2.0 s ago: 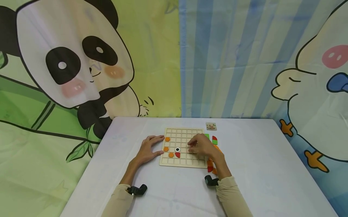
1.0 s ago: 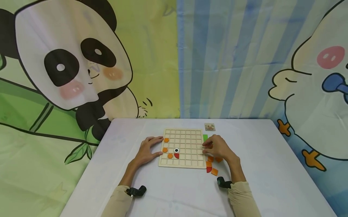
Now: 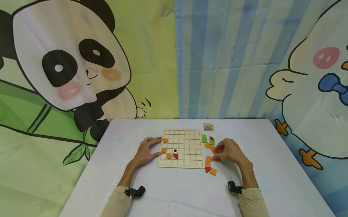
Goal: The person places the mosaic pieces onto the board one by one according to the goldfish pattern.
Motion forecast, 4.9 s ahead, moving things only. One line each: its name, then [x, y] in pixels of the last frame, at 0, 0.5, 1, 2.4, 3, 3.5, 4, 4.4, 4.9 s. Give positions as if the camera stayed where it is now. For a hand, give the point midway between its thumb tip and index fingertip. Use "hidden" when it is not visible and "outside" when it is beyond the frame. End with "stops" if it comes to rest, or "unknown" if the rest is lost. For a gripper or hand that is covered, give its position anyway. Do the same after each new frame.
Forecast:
orange square tile: [218, 159] [217, 158] [217, 158] [217, 155] [214, 154] [211, 153] [207, 152] [204, 151] [202, 151]
right hand: [213, 155] [217, 160] [218, 161] [216, 158] [213, 156] [210, 155] [206, 154] [204, 153] [201, 153]

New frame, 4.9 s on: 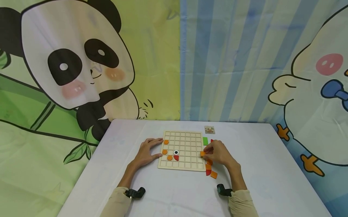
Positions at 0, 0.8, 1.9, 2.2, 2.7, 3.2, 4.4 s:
orange square tile: [203, 154] [199, 152] [189, 150] [187, 150] [184, 148] [182, 148] [178, 146]
right hand: [202, 155] [198, 154] [188, 152] [186, 152] [183, 151] [180, 150] [177, 148]

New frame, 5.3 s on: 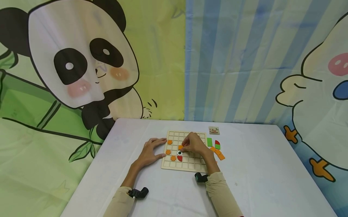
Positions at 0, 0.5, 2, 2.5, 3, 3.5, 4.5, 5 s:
right hand: [180, 149] [180, 148] [185, 146] [193, 145] [203, 143] [213, 141] stops

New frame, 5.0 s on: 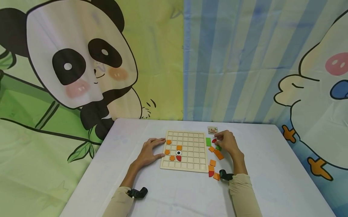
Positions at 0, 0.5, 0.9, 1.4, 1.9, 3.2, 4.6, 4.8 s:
red quarter-circle tile: [214, 141] [214, 141] [213, 141] [211, 140] [206, 140] [197, 141] [190, 142] [188, 142]
right hand: [214, 139] [214, 142] [214, 141] [211, 141] [206, 141] [197, 142] [189, 143] [188, 143]

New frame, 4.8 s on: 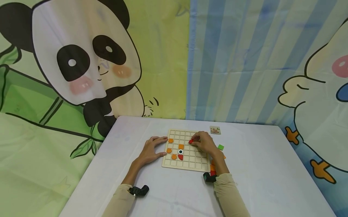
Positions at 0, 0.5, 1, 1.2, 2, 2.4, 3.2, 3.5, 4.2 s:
red quarter-circle tile: [191, 141] [189, 141] [186, 141] [185, 141] [183, 141] stops
right hand: [190, 142] [188, 142] [185, 142] [184, 142] [182, 142] [181, 142] [181, 142] [181, 142] [198, 143]

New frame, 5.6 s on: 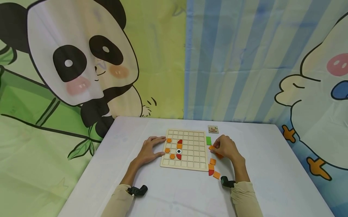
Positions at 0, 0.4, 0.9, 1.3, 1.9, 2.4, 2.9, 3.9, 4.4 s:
orange square tile: [212, 148] [211, 147] [208, 149] [204, 150] [201, 152] [194, 154] [189, 156] [185, 157] [184, 157]
right hand: [211, 151] [211, 150] [208, 151] [204, 152] [200, 154] [194, 156] [188, 158] [184, 159] [183, 159]

